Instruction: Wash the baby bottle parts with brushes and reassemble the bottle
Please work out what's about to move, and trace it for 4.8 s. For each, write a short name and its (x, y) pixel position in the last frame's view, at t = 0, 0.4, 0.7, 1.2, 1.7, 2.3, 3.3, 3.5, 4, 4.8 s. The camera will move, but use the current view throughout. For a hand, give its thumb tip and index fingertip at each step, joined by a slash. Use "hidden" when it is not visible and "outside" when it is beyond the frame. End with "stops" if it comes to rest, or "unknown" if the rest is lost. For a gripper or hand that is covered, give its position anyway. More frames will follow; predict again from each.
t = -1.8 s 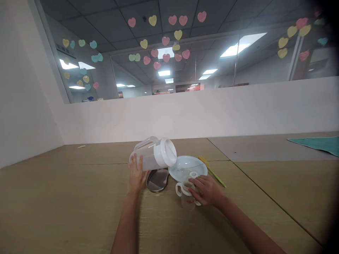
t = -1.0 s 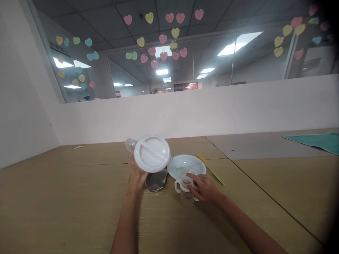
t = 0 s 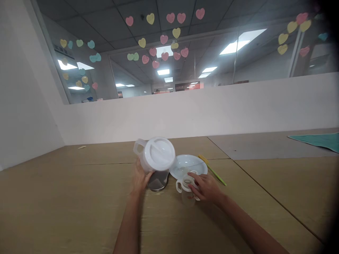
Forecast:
translucent pitcher with white lid: (156, 155) (147, 154) (148, 155) (140, 156) stops
yellow sponge brush with green handle: (211, 169) (211, 169) (211, 169) (211, 169) (208, 166) (208, 166) (214, 149) (202, 154) (192, 161) (190, 159)
clear straw assembly with white weight: hidden hidden hidden hidden hidden hidden (164, 165) (163, 163) (169, 161) (171, 160)
left hand: (153, 170)/(138, 157) (149, 169)/(132, 159) (150, 170)/(134, 159) (149, 169)/(129, 161) (160, 163)/(149, 153) (190, 171)/(190, 177) (163, 159)/(162, 157) (163, 159)/(162, 157) (170, 164)/(170, 161) (170, 164)/(172, 163)
right hand: (191, 185)/(189, 175) (191, 185)/(188, 175) (191, 185)/(188, 177) (192, 183)/(190, 175) (213, 170)/(215, 173) (211, 172)/(213, 173) (214, 162)/(215, 163) (198, 168)/(199, 170) (186, 177)/(191, 174) (201, 167)/(199, 169)

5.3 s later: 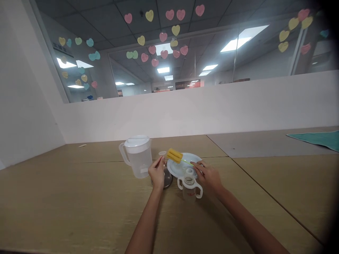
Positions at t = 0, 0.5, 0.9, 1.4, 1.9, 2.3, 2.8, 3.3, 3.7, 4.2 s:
yellow sponge brush with green handle: (183, 159) (181, 163) (188, 160) (192, 163) (191, 168) (188, 171) (186, 162) (185, 166) (191, 158) (191, 159)
clear straw assembly with white weight: (163, 159) (164, 163) (160, 163) (158, 170) (155, 178) stops
clear bottle cap: (181, 168) (181, 168) (181, 168) (181, 168) (176, 168) (177, 170) (172, 159) (167, 163) (159, 165) (163, 166)
left hand: (164, 158)/(163, 156) (163, 158)/(162, 157) (162, 162)/(161, 164) (167, 167)/(169, 166) (176, 169)/(176, 166) (178, 170)/(179, 165) (172, 162)/(170, 154) (167, 159)/(168, 160) (160, 166)/(156, 159) (163, 173)/(165, 169)
right hand: (196, 168)/(191, 163) (199, 170)/(189, 166) (202, 168)/(195, 163) (206, 169)/(199, 165) (207, 170)/(201, 169) (204, 173)/(197, 171) (204, 169)/(198, 164) (203, 170)/(197, 167) (208, 166)/(201, 162) (208, 168)/(201, 162)

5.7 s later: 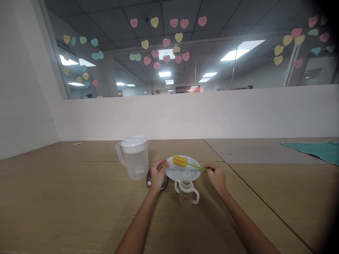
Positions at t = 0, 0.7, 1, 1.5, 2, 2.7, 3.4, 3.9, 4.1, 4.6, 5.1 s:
baby bottle with white handles: (186, 194) (186, 194) (186, 194) (186, 194) (186, 194) (186, 194) (194, 198) (194, 201) (196, 202) (164, 169) (165, 171)
yellow sponge brush with green handle: (188, 164) (198, 166) (199, 163) (195, 162) (192, 168) (191, 169) (202, 155) (201, 156) (201, 155) (188, 162) (188, 170)
white bottle collar ring: (186, 174) (186, 174) (184, 174) (179, 165) (160, 172) (164, 173) (160, 180) stops
left hand: (167, 163)/(166, 161) (165, 169)/(166, 166) (186, 178)/(187, 174) (180, 171)/(180, 171) (164, 171)/(159, 167) (167, 177)/(166, 167) (202, 206)/(189, 178) (201, 212)/(190, 181) (200, 216)/(196, 189) (170, 172)/(162, 161) (167, 174)/(166, 163)
right hand: (208, 170)/(202, 168) (217, 168)/(214, 170) (221, 167)/(216, 167) (216, 169)/(214, 172) (214, 170)/(212, 174) (214, 170)/(212, 174) (220, 169)/(214, 167) (219, 169)/(213, 167) (219, 169)/(213, 168) (209, 169)/(205, 171) (210, 170)/(207, 176)

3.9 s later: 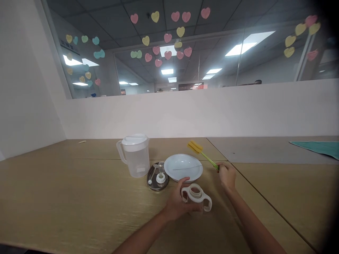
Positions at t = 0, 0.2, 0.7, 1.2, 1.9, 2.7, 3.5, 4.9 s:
baby bottle with white handles: (195, 200) (197, 200) (165, 168) (166, 169) (166, 170) (171, 172) (167, 166) (190, 193)
yellow sponge brush with green handle: (203, 154) (203, 154) (189, 161) (188, 170) (190, 169) (183, 172) (207, 166) (205, 186)
left hand: (201, 211)/(190, 179) (200, 215)/(197, 188) (170, 170)/(163, 159) (167, 172)/(166, 161) (167, 172)/(171, 161) (172, 174)/(181, 167) (172, 169)/(161, 157) (156, 167)/(157, 165)
right hand: (221, 167)/(215, 166) (221, 167)/(215, 166) (210, 168)/(206, 170) (211, 169)/(209, 174) (218, 168)/(214, 171) (205, 171)/(201, 173) (218, 174)/(213, 173) (202, 162)/(202, 161)

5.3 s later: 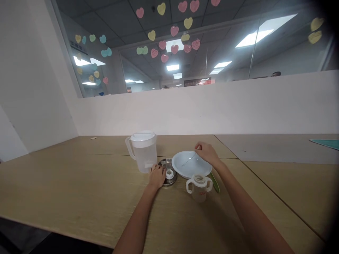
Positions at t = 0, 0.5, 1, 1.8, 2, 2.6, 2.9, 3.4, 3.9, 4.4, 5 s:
clear straw assembly with white weight: hidden hidden (175, 159) (179, 163) (181, 163) (181, 164) (182, 167) (179, 165) (180, 167) (179, 168) (178, 165)
thin wire straw brush: (192, 157) (186, 160) (186, 144) (182, 157) (182, 158) (181, 160) (180, 163) (179, 162) hidden hidden hidden
left hand: (166, 168)/(165, 170) (164, 165)/(164, 165) (180, 168)/(181, 158) (184, 174)/(184, 163) (187, 177)/(187, 165) (186, 176)/(187, 165) (187, 178)/(190, 172) (187, 176)/(187, 166) (190, 178)/(191, 167) (187, 178)/(189, 168) (187, 176)/(186, 163)
right hand: (198, 151)/(196, 150) (185, 157)/(185, 159) (202, 130)/(198, 142) (185, 141)/(190, 154) (179, 147)/(182, 156) (176, 150)/(182, 159) (175, 149)/(181, 160) (178, 152)/(178, 157) (180, 154)/(182, 156) (176, 158)/(180, 162) (177, 158)/(177, 160)

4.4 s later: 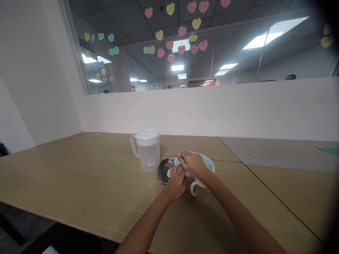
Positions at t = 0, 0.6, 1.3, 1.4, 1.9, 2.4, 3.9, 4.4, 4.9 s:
left hand: (190, 178)/(192, 168) (190, 176)/(189, 163) (191, 176)/(193, 166) (191, 177)/(193, 166) (191, 179)/(191, 165) (190, 178)/(189, 162) (185, 167)/(186, 169) stops
right hand: (180, 158)/(183, 161) (180, 158)/(180, 159) (181, 151)/(183, 157) (179, 154)/(180, 157) (183, 156)/(186, 158) (184, 151)/(187, 151) (181, 159)/(184, 160) (180, 157)/(184, 158) (184, 161)/(184, 163)

